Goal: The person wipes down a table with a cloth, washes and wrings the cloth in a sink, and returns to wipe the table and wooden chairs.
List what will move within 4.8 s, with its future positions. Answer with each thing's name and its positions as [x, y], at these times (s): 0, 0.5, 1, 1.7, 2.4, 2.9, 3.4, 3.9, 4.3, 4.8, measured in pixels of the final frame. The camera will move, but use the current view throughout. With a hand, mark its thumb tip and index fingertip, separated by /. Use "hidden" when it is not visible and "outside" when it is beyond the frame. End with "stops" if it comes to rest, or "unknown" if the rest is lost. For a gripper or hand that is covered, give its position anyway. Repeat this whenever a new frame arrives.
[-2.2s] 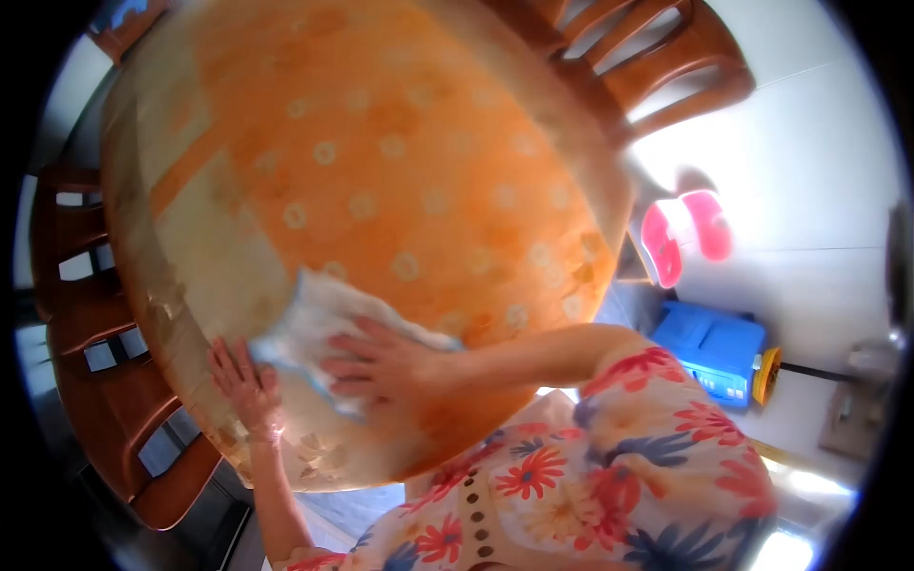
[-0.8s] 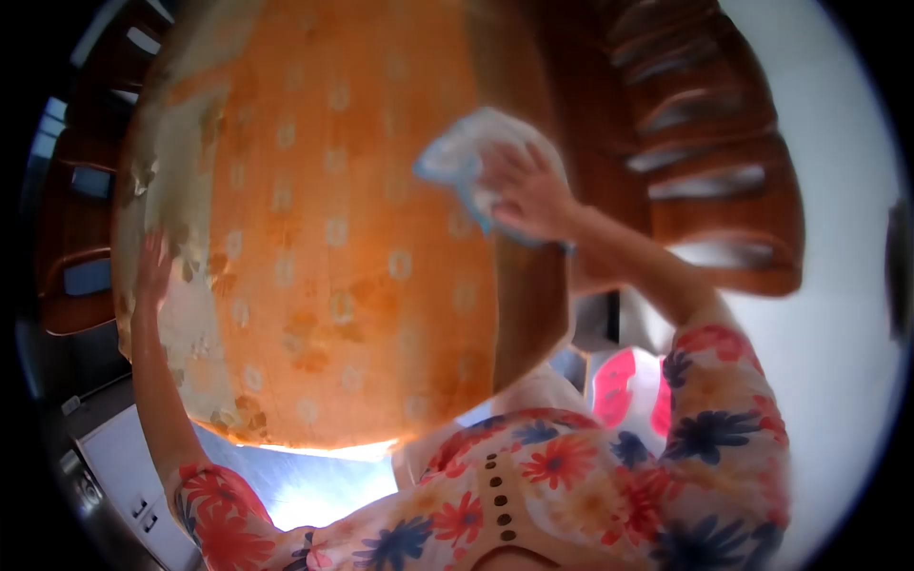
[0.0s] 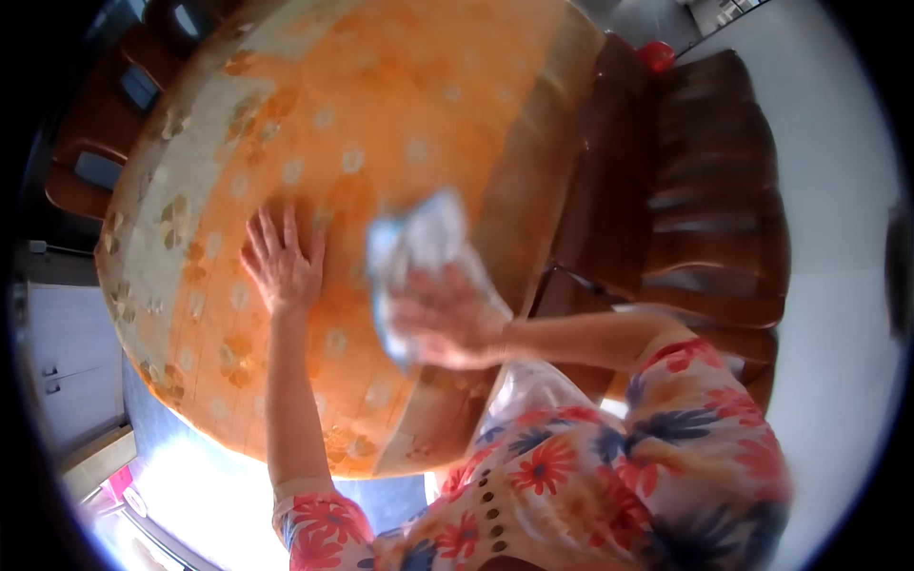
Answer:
white cloth with blue trim: [421, 271] [513, 30] [570, 22] [495, 181] outside [556, 41] [394, 112] [409, 82] outside [239, 55]
left hand: [313, 233]/[284, 203] [319, 230]/[286, 203] [324, 223]/[289, 197] [312, 239]/[285, 204] [329, 210]/[289, 193] [312, 228]/[282, 209] [306, 239]/[281, 214] [433, 82]/[392, 71] outside [253, 37]/[225, 43]
right hand: [426, 356]/[397, 321] [514, 56]/[501, 36] [564, 2]/[570, 3] [520, 237]/[494, 203] outside [538, 59]/[538, 41] [392, 87]/[371, 110] [506, 8]/outside stops

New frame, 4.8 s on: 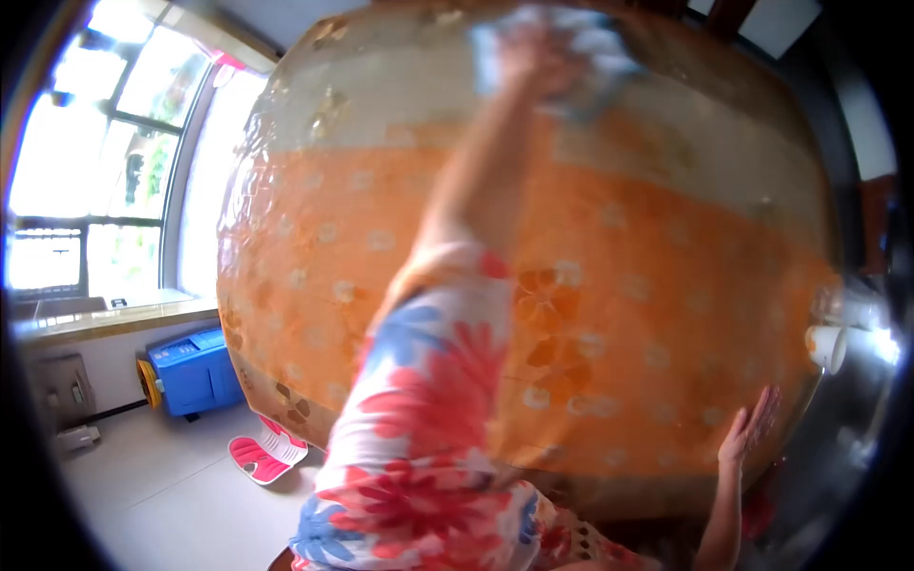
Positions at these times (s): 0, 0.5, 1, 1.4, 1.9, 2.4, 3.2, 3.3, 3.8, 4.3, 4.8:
white cloth with blue trim: [560, 60] [247, 217] [637, 91] [316, 65] [241, 282] [602, 406] [290, 356] [263, 362] [320, 325] [318, 190] [689, 444]
left hand: [590, 63]/[570, 27] [252, 189]/[238, 183] [662, 116]/[661, 74] [319, 59]/[299, 52] [243, 280]/[234, 266] [632, 450]/[636, 402] [258, 350]/[260, 333] [228, 362]/[239, 343] [349, 340]/[325, 307] [360, 162]/[342, 141] [696, 496]/[718, 477]

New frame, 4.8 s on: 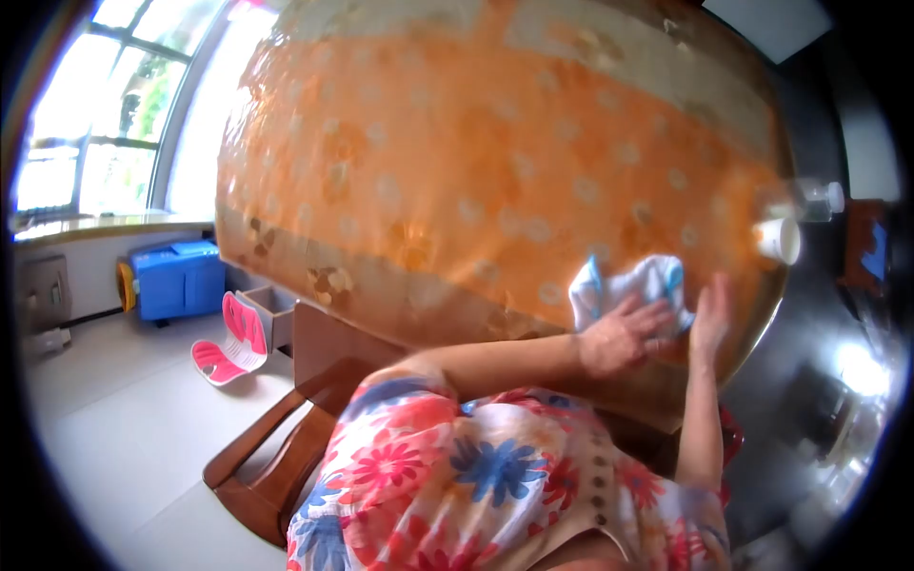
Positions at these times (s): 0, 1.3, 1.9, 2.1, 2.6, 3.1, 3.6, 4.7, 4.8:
white cloth with blue trim: [628, 295] [707, 347] [751, 315] [766, 304] [781, 259] [755, 103] [768, 134] [742, 38] [724, 20]
left hand: [643, 361]/[666, 343] [413, 226]/[393, 197] [676, 293]/[684, 264] [680, 293]/[686, 266] [683, 295]/[684, 265] [689, 294]/[680, 267] [694, 318]/[680, 317] [780, 300]/[779, 308] [788, 253]/[785, 261]
right hand: [705, 290]/[718, 273] [702, 361]/[706, 330] [742, 338]/[744, 315] [763, 314]/[763, 298] [786, 266]/[783, 248] [756, 106]/[749, 83] [775, 147]/[765, 138] [742, 30]/[731, 24] [728, 14]/[721, 17]

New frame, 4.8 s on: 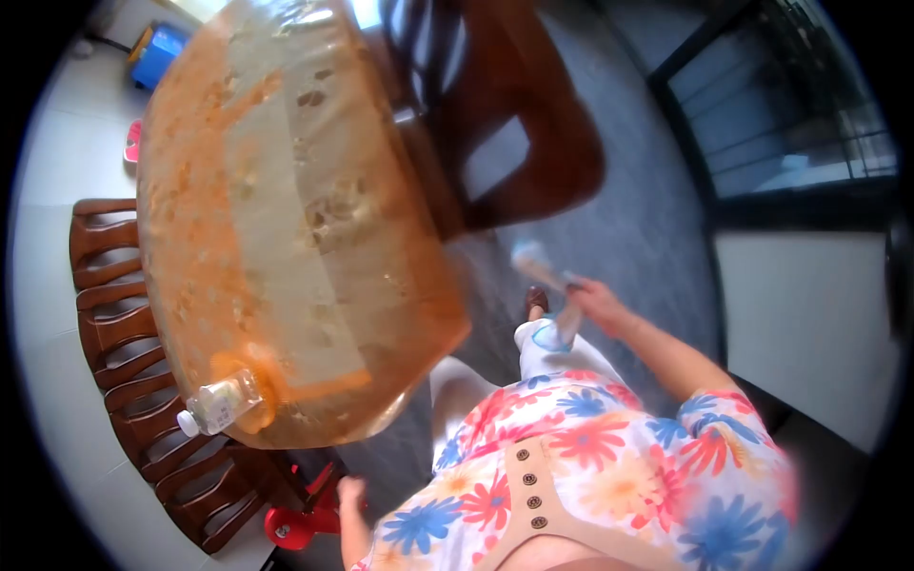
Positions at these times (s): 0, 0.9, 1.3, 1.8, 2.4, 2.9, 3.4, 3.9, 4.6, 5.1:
white cloth with blue trim: [550, 290] [468, 175] [468, 219] [443, 167] [469, 190] [511, 267] [519, 236] hidden hidden hidden
dark wooden chair: [514, 128] [514, 128] [524, 110] [554, 91] [554, 93] [533, 81] [507, 106] [517, 96] [494, 108] [476, 124]
left hand: [362, 479]/[361, 479] [434, 184]/[437, 162] [465, 223]/[461, 212] [475, 177]/[465, 157] [451, 188]/[438, 178] [509, 269]/[502, 261] [539, 231]/[491, 233] [520, 201]/[493, 208] [507, 172]/[484, 187] [479, 205]/[465, 210]
right hand: [568, 290]/[558, 284] [477, 10]/[462, 7] [528, 26]/[527, 32] [618, 20]/[612, 29] [627, 2]/[625, 12] [562, 18]/[561, 28] [498, 22]/[497, 35] outside outside outside/[402, 7]

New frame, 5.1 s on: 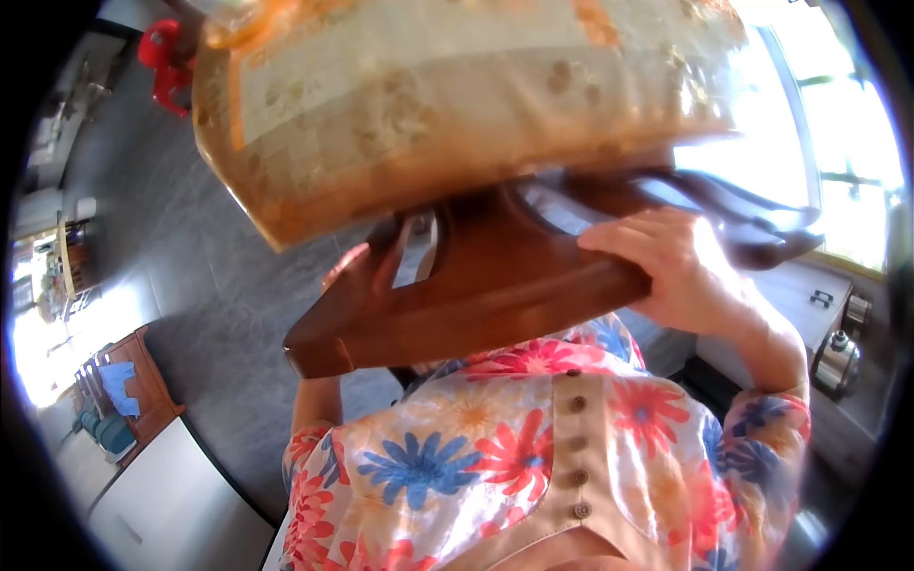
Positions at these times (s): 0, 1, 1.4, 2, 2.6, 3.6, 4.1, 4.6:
white cloth with blue trim: hidden [223, 223] [493, 96] [858, 226] [819, 209] [673, 158] [596, 181] [660, 179]
dark wooden chair: [478, 271] [489, 250] [682, 205] stops
dark wooden chair: [700, 214] [700, 214] [700, 214] [700, 214] [710, 218] [703, 301] [703, 323] [710, 318]
left hand: [377, 268]/[379, 251] [195, 198]/[190, 183] [518, 91]/[514, 75] [880, 227]/[873, 213] [815, 255]/[813, 218] [791, 310]/[787, 287] [780, 335]/[768, 317] [789, 326]/[776, 310]
right hand: [609, 312]/[599, 239] [619, 264]/[609, 246] [755, 272]/[762, 210] [851, 229]/[870, 194] [822, 202]/[817, 190] [676, 166]/[665, 154] [603, 196]/[589, 195] [676, 194]/[664, 196]

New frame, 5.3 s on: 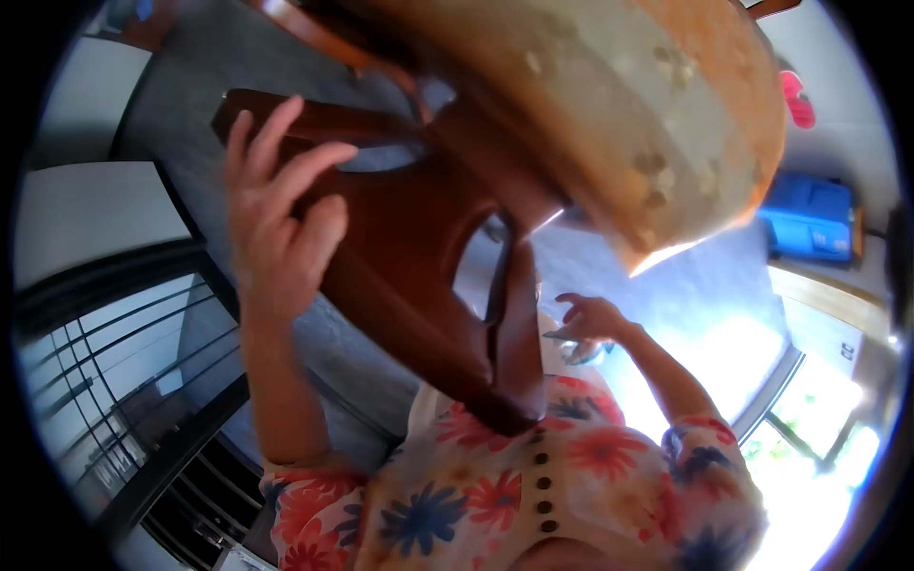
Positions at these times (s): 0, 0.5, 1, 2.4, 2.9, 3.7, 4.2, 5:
white cloth with blue trim: [578, 344] [532, 353] [531, 305] [549, 296] hidden hidden [551, 302] hidden
dark wooden chair: [336, 43] [336, 43] [336, 43] outside outside outside outside outside
dark wooden chair: [400, 243] [447, 204] [516, 182] [491, 181] hidden hidden [527, 236] [480, 240]
left hand: [322, 197]/[340, 152] [396, 247]/[391, 125] [376, 131]/[394, 57] outside outside outside [313, 24]/outside outside
right hand: [562, 336]/[560, 298] [531, 327]/[558, 295] [554, 287]/[564, 276] [575, 272]/[596, 252] unknown

